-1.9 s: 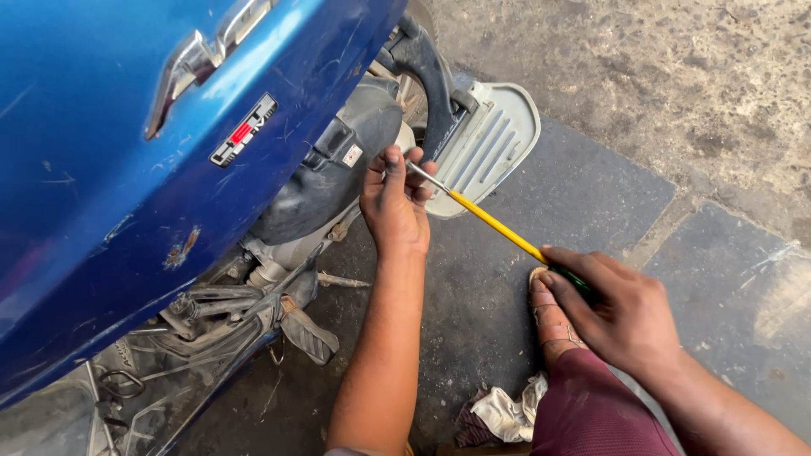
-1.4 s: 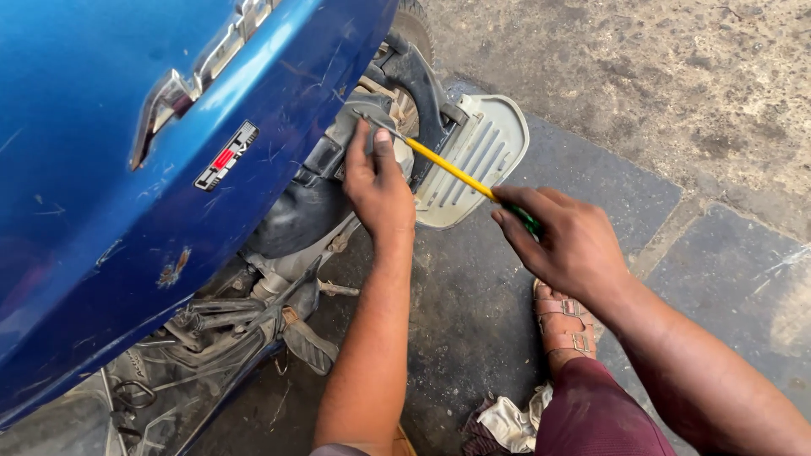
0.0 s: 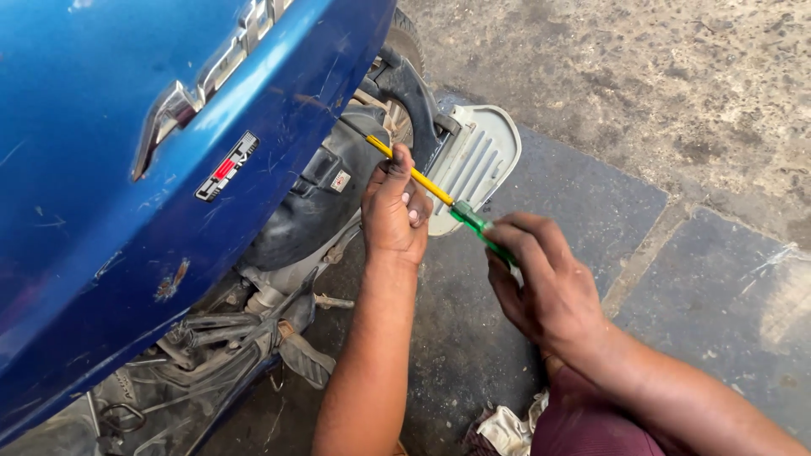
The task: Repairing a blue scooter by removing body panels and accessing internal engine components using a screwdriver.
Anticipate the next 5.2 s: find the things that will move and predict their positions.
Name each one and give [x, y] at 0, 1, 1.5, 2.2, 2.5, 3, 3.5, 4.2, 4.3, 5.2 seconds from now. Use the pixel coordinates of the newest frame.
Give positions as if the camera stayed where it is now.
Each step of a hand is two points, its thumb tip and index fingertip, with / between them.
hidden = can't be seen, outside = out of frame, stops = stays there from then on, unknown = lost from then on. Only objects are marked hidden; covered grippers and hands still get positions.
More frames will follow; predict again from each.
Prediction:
yellow screwdriver with green handle: [437, 193] [437, 185] [435, 182] [430, 179] [439, 179] [435, 178] [428, 175] [425, 177] [414, 174] [475, 233]
left hand: [394, 154]/[406, 166] [403, 162]/[434, 159] [400, 163]/[439, 157] [401, 159]/[434, 158] [406, 156]/[440, 151] [404, 155]/[437, 149] [410, 154]/[438, 150] [500, 341]/[509, 357] [502, 359]/[510, 365] [487, 320]/[482, 311]
right hand: [484, 263]/[493, 229] [499, 243]/[517, 222] [507, 235]/[518, 230] [480, 242]/[488, 212] [506, 204]/[504, 236] [490, 199]/[475, 226] [466, 193]/[470, 213] [455, 196]/[454, 212] [441, 219]/[452, 202] [513, 268]/[503, 239]

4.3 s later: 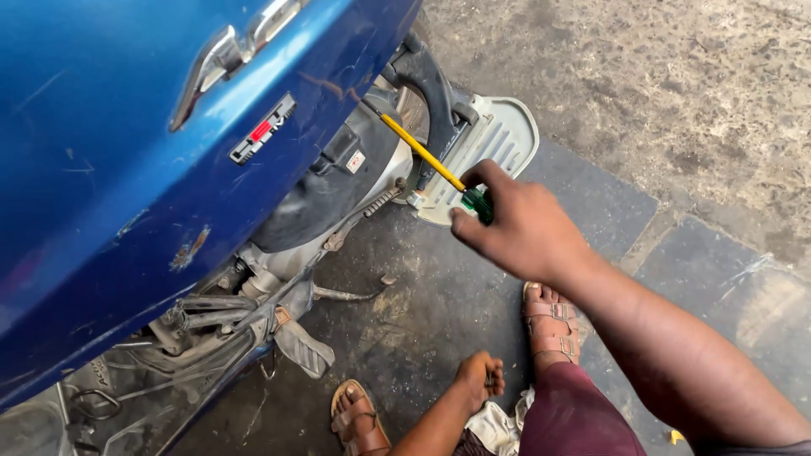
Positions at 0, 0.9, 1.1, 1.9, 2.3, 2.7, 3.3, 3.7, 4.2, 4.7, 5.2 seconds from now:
yellow screwdriver with green handle: [433, 162] [483, 227] [527, 298] [545, 301] [540, 302] [536, 303] [531, 297] [522, 284] [520, 284] [521, 271] [504, 203]
small dark screw: hidden hidden hidden [470, 262] [464, 270] [464, 275] [457, 269] [448, 255] [445, 257] [449, 238] [425, 182]
left hand: [490, 358]/[499, 364] [481, 317]/[477, 309] [483, 315]/[482, 305] [459, 261]/[472, 263] [456, 260]/[465, 261] [457, 263]/[462, 265] [452, 258]/[456, 261] [445, 247]/[449, 248] [437, 247]/[444, 247] [445, 230]/[450, 228] [409, 136]/[437, 139]
right hand: [458, 208]/[467, 192] [521, 261]/[510, 233] [566, 328]/[554, 303] [580, 330]/[572, 305] [578, 331]/[568, 310] [571, 330]/[564, 309] [566, 327]/[555, 304] [562, 316]/[548, 288] [562, 315]/[548, 289] [562, 304]/[548, 278] [514, 229]/[511, 201]

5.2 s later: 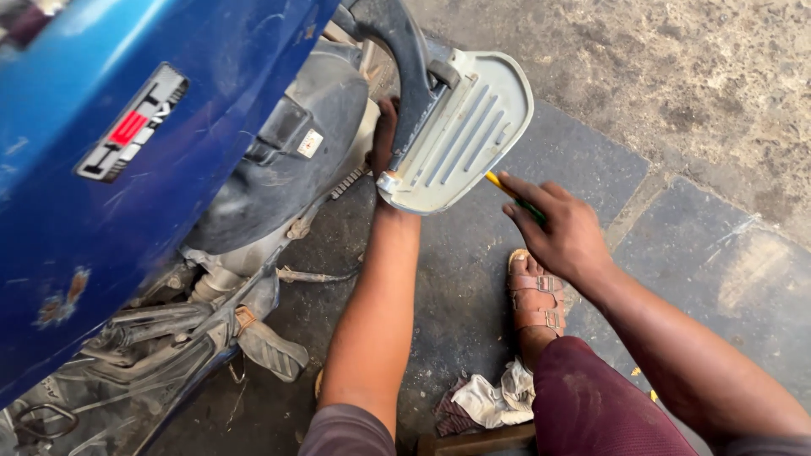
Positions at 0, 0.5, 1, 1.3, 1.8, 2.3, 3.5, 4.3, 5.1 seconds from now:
yellow screwdriver with green handle: [497, 181] [495, 174] [479, 176] [474, 180] [475, 177] [478, 175] [473, 184] stops
small dark screw: [404, 158] [363, 73] hidden hidden hidden hidden hidden hidden hidden
left hand: [383, 103]/[417, 105] [369, 89]/[394, 68] [371, 108]/[393, 94] [390, 132]/[407, 124] [434, 165]/[443, 164] [460, 172]/[462, 181] [437, 168]/[437, 162] [443, 165]/[451, 171] [445, 168]/[455, 174]
right hand: [509, 213]/[505, 179] [485, 181]/[487, 165] [479, 173]/[471, 172] [490, 153]/[465, 159] [515, 193]/[502, 196] [528, 194]/[504, 209] [485, 208]/[499, 185] [503, 193]/[495, 189] [478, 185]/[483, 169]

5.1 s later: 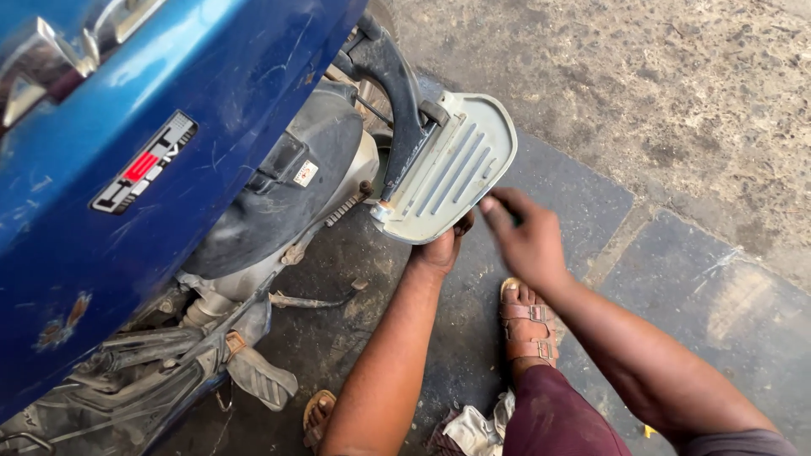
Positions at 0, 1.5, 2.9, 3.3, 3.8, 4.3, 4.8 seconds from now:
yellow screwdriver with green handle: [482, 203] [477, 193] [501, 263] [477, 245] [445, 227] [435, 218] [400, 218]
small dark screw: hidden hidden [386, 225] [323, 191] [306, 164] [280, 158] hidden
left hand: [451, 189]/[460, 195] [405, 283]/[410, 269] [386, 219]/[379, 204] [327, 186]/[325, 179] [305, 168]/[307, 168] [285, 167]/[283, 161] [368, 202]/[377, 200]
right hand: [484, 205]/[489, 190] [483, 189]/[476, 188] [525, 294]/[516, 270] [485, 279]/[481, 258] [453, 267]/[444, 244] [444, 251]/[434, 233] [436, 232]/[421, 240]

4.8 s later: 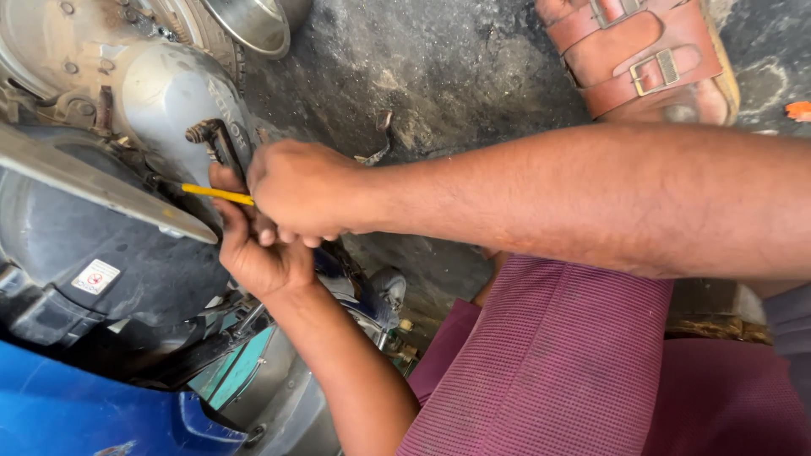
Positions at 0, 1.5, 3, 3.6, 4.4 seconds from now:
yellow screwdriver with green handle: [236, 198] [249, 193] [216, 177] [204, 189] [219, 168]
left hand: [204, 204]/[217, 177] [248, 186]/[238, 165] [234, 173]/[221, 153] [222, 171]/[215, 158] [214, 176]/[216, 148]
right hand: [258, 203]/[269, 210] [285, 221]/[313, 198] [229, 196]/[258, 177] [211, 230]/[234, 189] [239, 184]/[258, 156]

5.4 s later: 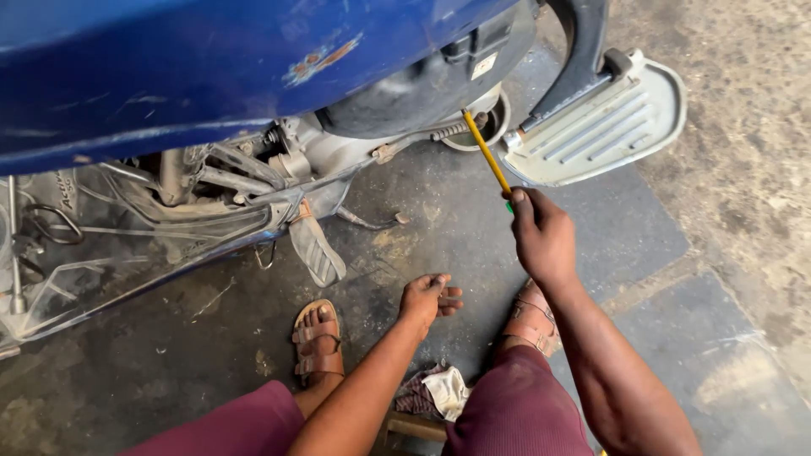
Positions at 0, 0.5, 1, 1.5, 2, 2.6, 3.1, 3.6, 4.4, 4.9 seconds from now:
yellow screwdriver with green handle: [498, 172] [502, 194] [548, 386] [548, 372] [539, 337] [540, 359] [487, 341] [486, 266] [471, 222] [470, 213]
small dark screw: hidden hidden [434, 287] [448, 276] [441, 254] [436, 257] hidden hidden hidden hidden
left hand: [441, 279]/[449, 278] [441, 270]/[446, 255] [419, 272]/[426, 286] [443, 260]/[443, 272] [429, 240]/[438, 248] [416, 247]/[439, 239] [426, 223]/[443, 215] [456, 151]/[477, 138] [474, 126]/[494, 115] [461, 131]/[482, 120]
right hand: [520, 193]/[512, 193] [525, 207]/[516, 209] outside/[610, 427] [589, 455]/[592, 425] [579, 419]/[586, 383] [563, 438]/[577, 395] [491, 377]/[490, 353] [487, 299]/[494, 261] [475, 260]/[486, 221] [480, 253]/[484, 215]

